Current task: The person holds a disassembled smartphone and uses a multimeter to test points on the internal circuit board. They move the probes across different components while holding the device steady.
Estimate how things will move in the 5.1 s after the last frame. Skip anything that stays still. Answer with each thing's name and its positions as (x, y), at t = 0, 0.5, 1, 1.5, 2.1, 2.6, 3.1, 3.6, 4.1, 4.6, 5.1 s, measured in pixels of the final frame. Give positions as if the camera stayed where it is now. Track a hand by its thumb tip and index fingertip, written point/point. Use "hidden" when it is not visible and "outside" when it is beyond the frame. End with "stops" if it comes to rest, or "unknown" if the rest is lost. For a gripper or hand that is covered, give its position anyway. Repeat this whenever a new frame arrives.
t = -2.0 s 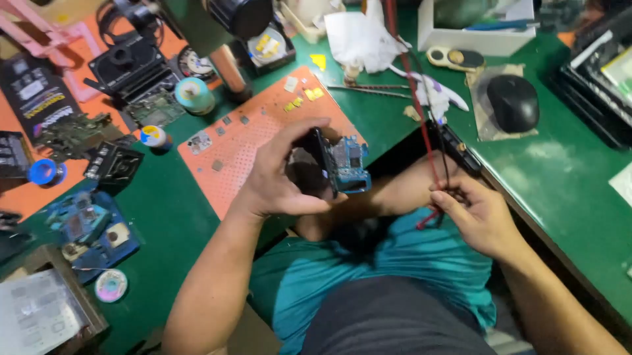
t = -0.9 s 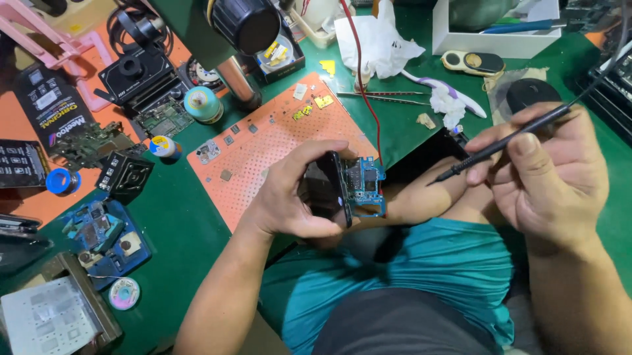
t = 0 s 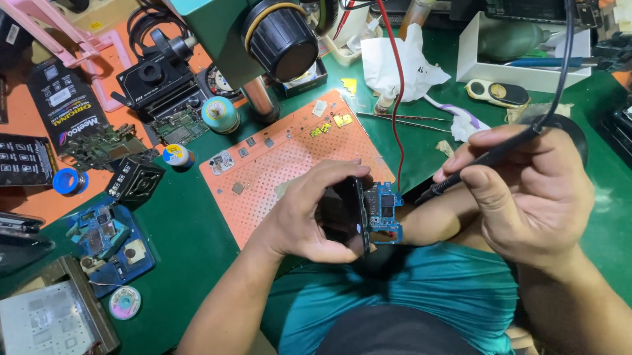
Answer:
black multimeter probe: (479, 164) (474, 201) (450, 196) (452, 178) stops
red multimeter probe: hidden hidden hidden hidden hidden (424, 236) (484, 284) (451, 264) (445, 265) (448, 262) (450, 260)
left hand: (361, 237)/(361, 172) (360, 236)/(360, 167) (358, 234)/(356, 165) (359, 234)/(353, 161) (358, 231)/(352, 161) (358, 227)/(349, 162) (362, 235)/(345, 165) (382, 239)/(347, 170) (382, 240)/(346, 171) stops
right hand: (470, 170)/(484, 143) (458, 213)/(480, 186) (433, 209)/(456, 181) (447, 188)/(461, 158) (404, 230)/(404, 220) (414, 241)/(401, 245) (429, 268)/(430, 252) (411, 244)/(409, 225) (409, 248)/(404, 227) (408, 242)/(400, 223) (407, 238)/(399, 220)

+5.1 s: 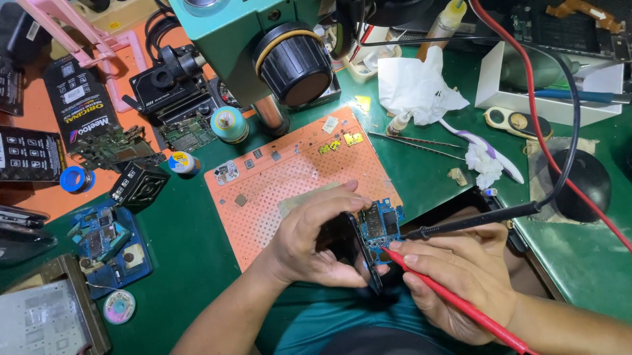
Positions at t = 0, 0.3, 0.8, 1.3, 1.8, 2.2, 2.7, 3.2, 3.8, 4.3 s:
red multimeter probe: (455, 301) (456, 302) (453, 301) (440, 283) (439, 285) stops
left hand: (384, 272)/(351, 204) (384, 272)/(354, 204) (386, 269)/(356, 203) (385, 273)/(360, 209) (379, 270)/(360, 212) (383, 272)/(357, 211) (383, 274)/(359, 212) stops
right hand: (411, 275)/(404, 255) (410, 276)/(405, 256) (413, 277)/(406, 261) (406, 260)/(397, 250) stops

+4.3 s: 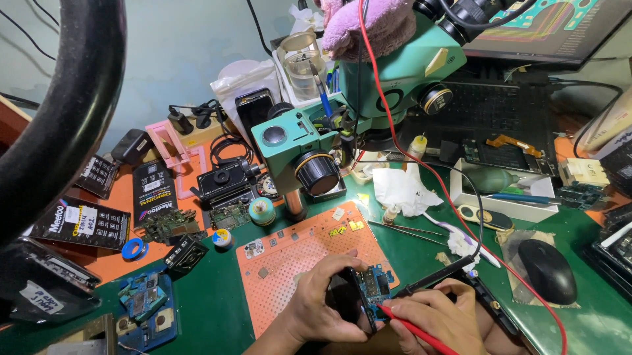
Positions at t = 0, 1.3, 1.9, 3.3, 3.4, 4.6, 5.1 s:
red multimeter probe: (422, 333) (428, 340) (434, 339) (423, 328) (423, 329) stops

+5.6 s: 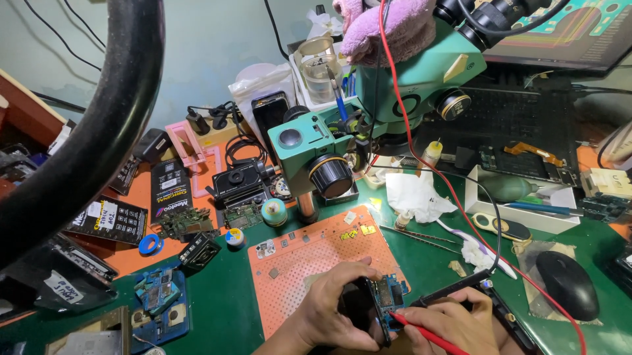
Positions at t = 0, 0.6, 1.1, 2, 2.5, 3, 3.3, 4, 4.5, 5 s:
red multimeter probe: (432, 336) (452, 350) outside (440, 349) (422, 335) stops
right hand: (414, 315)/(399, 309) (415, 330)/(410, 317) (411, 335)/(405, 317) (408, 328)/(402, 310) (404, 318)/(398, 310) (404, 321)/(397, 310) stops

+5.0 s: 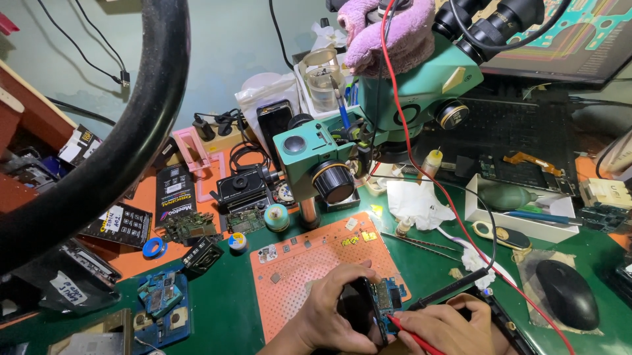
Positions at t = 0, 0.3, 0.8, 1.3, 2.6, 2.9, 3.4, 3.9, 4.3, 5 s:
disassembled smartphone with blue circuit board: (374, 305) (375, 305) (375, 305) (374, 304) (373, 303) (375, 307) (378, 308) (380, 312) (381, 315) (384, 320)
black multimeter probe: (449, 288) (449, 288) (449, 288) (449, 288) (449, 288) (435, 283) (476, 273) (462, 262) (411, 238) (403, 235)
red multimeter probe: (418, 338) (418, 338) (418, 338) (439, 349) (497, 290) (498, 279) (534, 274) (524, 261) (469, 247) (449, 249)
left hand: (380, 332)/(370, 274) (381, 332)/(372, 276) (381, 332)/(372, 276) (384, 326)/(368, 269) (385, 338)/(366, 273) (387, 339)/(367, 274) (388, 341)/(372, 276) (387, 345)/(377, 279) (388, 346)/(378, 283) (389, 352)/(383, 287)
right hand: (400, 326)/(395, 317) (401, 326)/(395, 317) (401, 326)/(394, 318) (413, 327)/(399, 314) (457, 291)/(462, 286) (444, 285)/(467, 273) (478, 284)/(517, 278) (468, 275)/(503, 255) (416, 258)/(436, 231) (404, 252)/(417, 241)

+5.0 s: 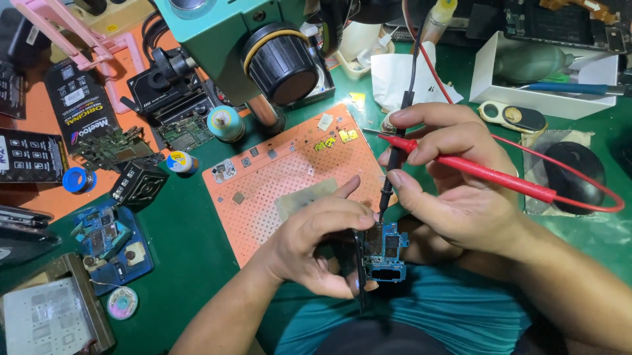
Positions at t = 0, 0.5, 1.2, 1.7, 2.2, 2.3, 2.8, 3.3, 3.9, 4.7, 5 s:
disassembled smartphone with blue circuit board: (366, 257) (368, 260) (368, 258) (368, 264) (343, 251) (342, 251) (366, 274) (369, 274) (369, 267) (360, 259) (362, 260)
black multimeter probe: (396, 156) (392, 161) (394, 157) (450, 151) (466, 166) (468, 169) (413, 174) (400, 173) (388, 168) (400, 156) (387, 159)
red multimeter probe: (466, 168) (461, 175) (463, 169) (538, 174) (547, 207) (543, 219) (495, 215) (472, 208) (450, 189) (488, 180) (453, 180)
left hand: (373, 289)/(365, 221) (372, 288)/(366, 223) (374, 288)/(367, 220) (377, 284)/(370, 249) (376, 287)/(391, 287) (378, 289)/(391, 290) (376, 302)/(366, 243) (375, 301)/(371, 241) (373, 294)/(369, 234) (370, 287)/(360, 226) (371, 292)/(361, 225)
right hand: (396, 174)/(418, 158) (392, 179)/(409, 166) (395, 174)/(412, 160) (448, 176)/(490, 162) (460, 193)/(503, 192) (455, 204)/(495, 215) (409, 204)/(433, 190) (394, 197)/(412, 188) (390, 184)/(399, 177) (458, 172)/(428, 148) (398, 183)/(406, 151)

